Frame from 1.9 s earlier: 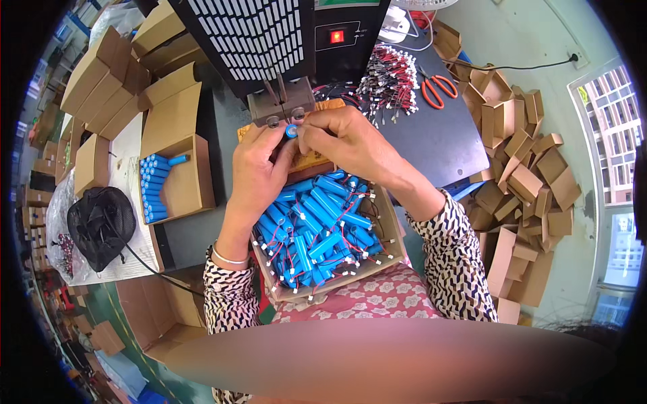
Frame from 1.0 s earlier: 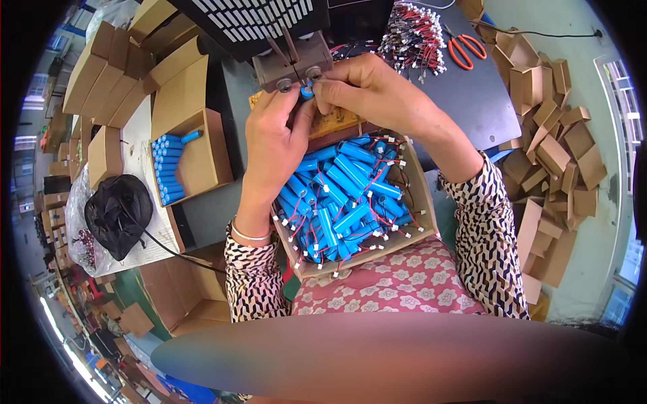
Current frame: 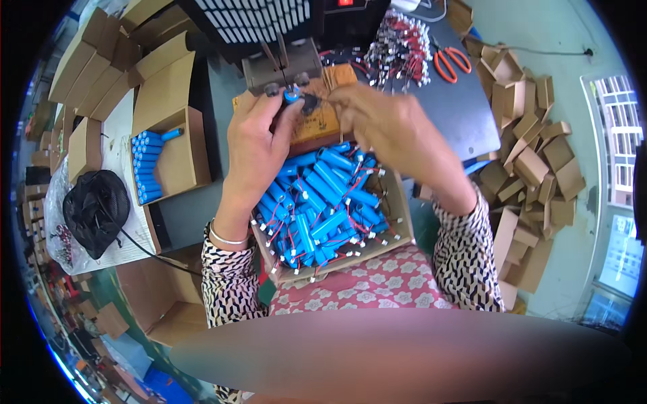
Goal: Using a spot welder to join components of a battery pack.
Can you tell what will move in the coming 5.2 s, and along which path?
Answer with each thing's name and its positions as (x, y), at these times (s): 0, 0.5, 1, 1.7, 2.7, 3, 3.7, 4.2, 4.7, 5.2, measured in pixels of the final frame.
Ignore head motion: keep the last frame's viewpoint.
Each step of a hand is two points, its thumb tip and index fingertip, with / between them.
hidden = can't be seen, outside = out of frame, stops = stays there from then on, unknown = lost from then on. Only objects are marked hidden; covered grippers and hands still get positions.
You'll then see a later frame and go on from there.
blue battery cell: (291, 97) (273, 118) (299, 104) (302, 108) hidden hidden hidden hidden hidden hidden
red and black connector wire: (317, 98) (304, 125) hidden hidden hidden hidden hidden hidden hidden hidden
red and black connector wire: hidden hidden hidden hidden hidden hidden (393, 118) (309, 102) (294, 102) (318, 104)
left hand: (295, 109)/(290, 96) (284, 115)/(274, 108) (301, 113)/(303, 98) (296, 116)/(297, 96) (157, 149)/(150, 140) (154, 157)/(150, 155) (289, 111)/(286, 99) (297, 115)/(290, 101) (288, 120)/(280, 106) (295, 118)/(282, 111)
right hand: (340, 119)/(334, 100) (334, 163)/(318, 145) (316, 101)/(321, 103) (316, 106)/(318, 102) (377, 124)/(373, 115) (380, 125)/(376, 118) (400, 124)/(394, 120) (317, 106)/(316, 109) (301, 104)/(305, 111) (342, 107)/(336, 103)

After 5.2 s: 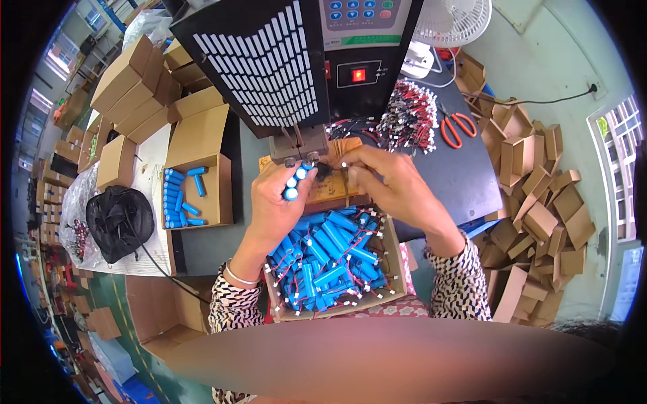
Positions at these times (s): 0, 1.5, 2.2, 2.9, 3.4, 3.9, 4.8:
bunch of blue battery cells: (296, 182) (296, 181) (277, 189) (295, 244) (292, 183) (308, 175) (303, 175)
red and black connector wire: (334, 166) hidden (312, 171) hidden hidden hidden hidden
red and black connector wire: hidden hidden hidden hidden (415, 167) (340, 175) (317, 160)
left hand: (313, 176)/(304, 168) (307, 175)/(308, 161) (294, 187)/(289, 173) (321, 245)/(320, 239) (307, 181)/(307, 165) (321, 171)/(324, 153) (313, 172)/(315, 158)
right hand: (353, 170)/(349, 165) (317, 161)/(320, 163) (410, 156)/(397, 157) (370, 172)/(361, 159) (417, 182)/(414, 167) (349, 178)/(347, 176) (324, 163)/(327, 167)

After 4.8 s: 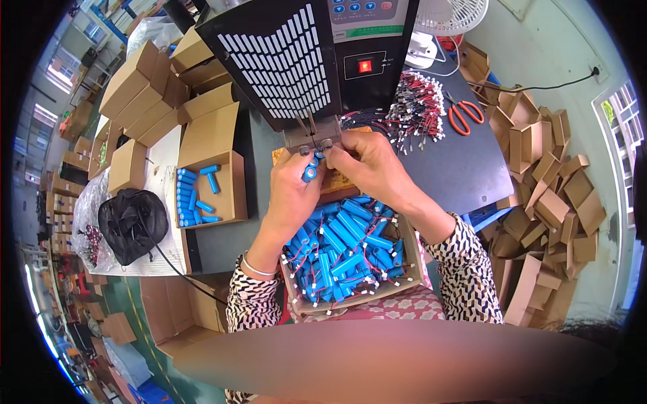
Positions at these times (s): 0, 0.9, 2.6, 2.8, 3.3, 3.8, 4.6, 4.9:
bunch of blue battery cells: (312, 168) (309, 170) (277, 188) (299, 175) (297, 171) (308, 166) stops
red and black connector wire: (326, 153) (331, 167) hidden hidden hidden hidden hidden hidden
red and black connector wire: hidden hidden hidden hidden (404, 151) (359, 160) (327, 154) (338, 158)
left hand: (322, 165)/(323, 151) (322, 162)/(320, 147) (303, 187)/(295, 176) (307, 175)/(305, 160) (315, 173)/(302, 160) (319, 164)/(318, 152) stops
right hand: (332, 155)/(336, 159) (340, 177)/(342, 176) (390, 147)/(390, 136) (400, 142)/(398, 135) (415, 135)/(409, 133) (365, 161)/(368, 157) (329, 152)/(335, 158) (346, 163)/(344, 154)

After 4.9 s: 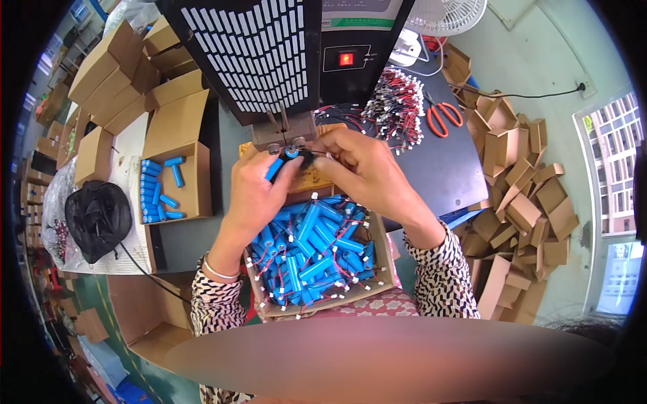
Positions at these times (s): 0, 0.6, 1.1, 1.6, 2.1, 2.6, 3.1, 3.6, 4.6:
bunch of blue battery cells: (280, 164) (255, 157) (298, 149) (296, 148) (316, 161) (288, 168) (256, 177) (270, 176) (299, 151)
red and black connector wire: (314, 154) (313, 185) hidden hidden hidden hidden hidden hidden hidden
red and black connector wire: hidden hidden hidden hidden hidden (372, 158) (368, 158) (383, 167) (309, 151)
left hand: (293, 162)/(294, 147) (278, 149)/(273, 141) (300, 156)/(300, 142) (296, 157)/(300, 139) (306, 173)/(299, 157) (341, 245)/(331, 232) (276, 185)/(276, 164) (282, 168)/(279, 153) (300, 159)/(299, 149)
right hand: (322, 159)/(321, 149) (328, 188)/(325, 183) (316, 149)/(317, 153) (305, 145)/(309, 154) (333, 161)/(329, 162) (381, 154)/(381, 153) (374, 141)/(373, 133) (392, 170)/(390, 168) (313, 151)/(315, 157)

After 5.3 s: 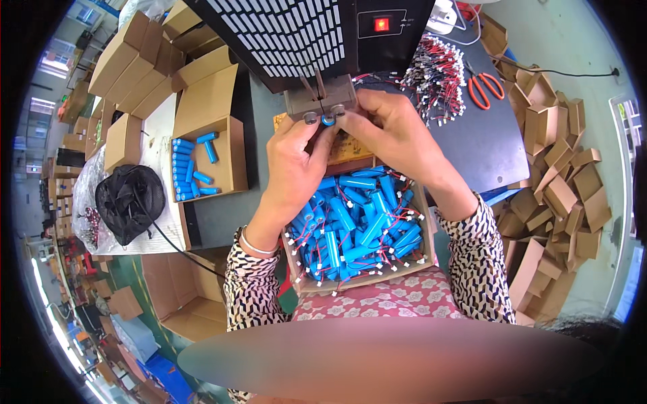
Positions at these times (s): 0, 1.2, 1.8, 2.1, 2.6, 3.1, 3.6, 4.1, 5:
bunch of blue battery cells: hidden hidden hidden hidden (182, 148) (263, 135) (307, 129) (317, 130) (319, 125)
red and black connector wire: hidden hidden hidden hidden hidden (410, 96) (368, 122) (332, 120) (356, 121)
left hand: (330, 130)/(332, 116) (330, 130)/(329, 116) (251, 142)/(245, 130) (213, 158)/(189, 166) (193, 159)/(188, 151) (276, 136)/(279, 127) (323, 129)/(324, 113) (328, 132)/(326, 114) (329, 131)/(322, 117)
right hand: (346, 120)/(348, 117) (337, 119)/(345, 125) (392, 186)/(379, 178) (441, 146)/(439, 142) (404, 138)/(403, 135) (411, 75)/(407, 77) (376, 117)/(376, 124) (335, 120)/(344, 125) (382, 120)/(378, 119)

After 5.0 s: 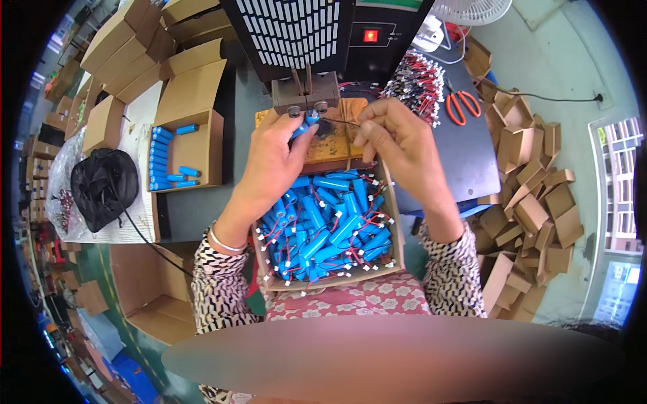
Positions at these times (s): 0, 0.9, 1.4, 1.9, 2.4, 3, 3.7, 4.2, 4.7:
bunch of blue battery cells: (305, 123) (302, 129) (298, 132) (283, 133) (265, 134) (312, 121) (308, 122) (313, 118) (291, 125)
red and black connector wire: hidden hidden hidden hidden hidden (421, 145) (316, 121) (325, 116) (328, 138)
left hand: (314, 129)/(308, 116) (312, 130)/(314, 108) (311, 132)/(307, 118) (316, 214)/(320, 176) (276, 142)/(274, 126) (315, 132)/(320, 120) (310, 131)/(314, 117) (313, 127)/(317, 112) (306, 125)/(301, 108)
right hand: (367, 123)/(363, 123) (323, 116)/(327, 120) (375, 111)/(362, 121) (414, 150)/(412, 139) (425, 153)/(423, 143) (429, 155)/(428, 147) (322, 122)/(325, 127) (337, 121)/(339, 116) (352, 156)/(351, 143)

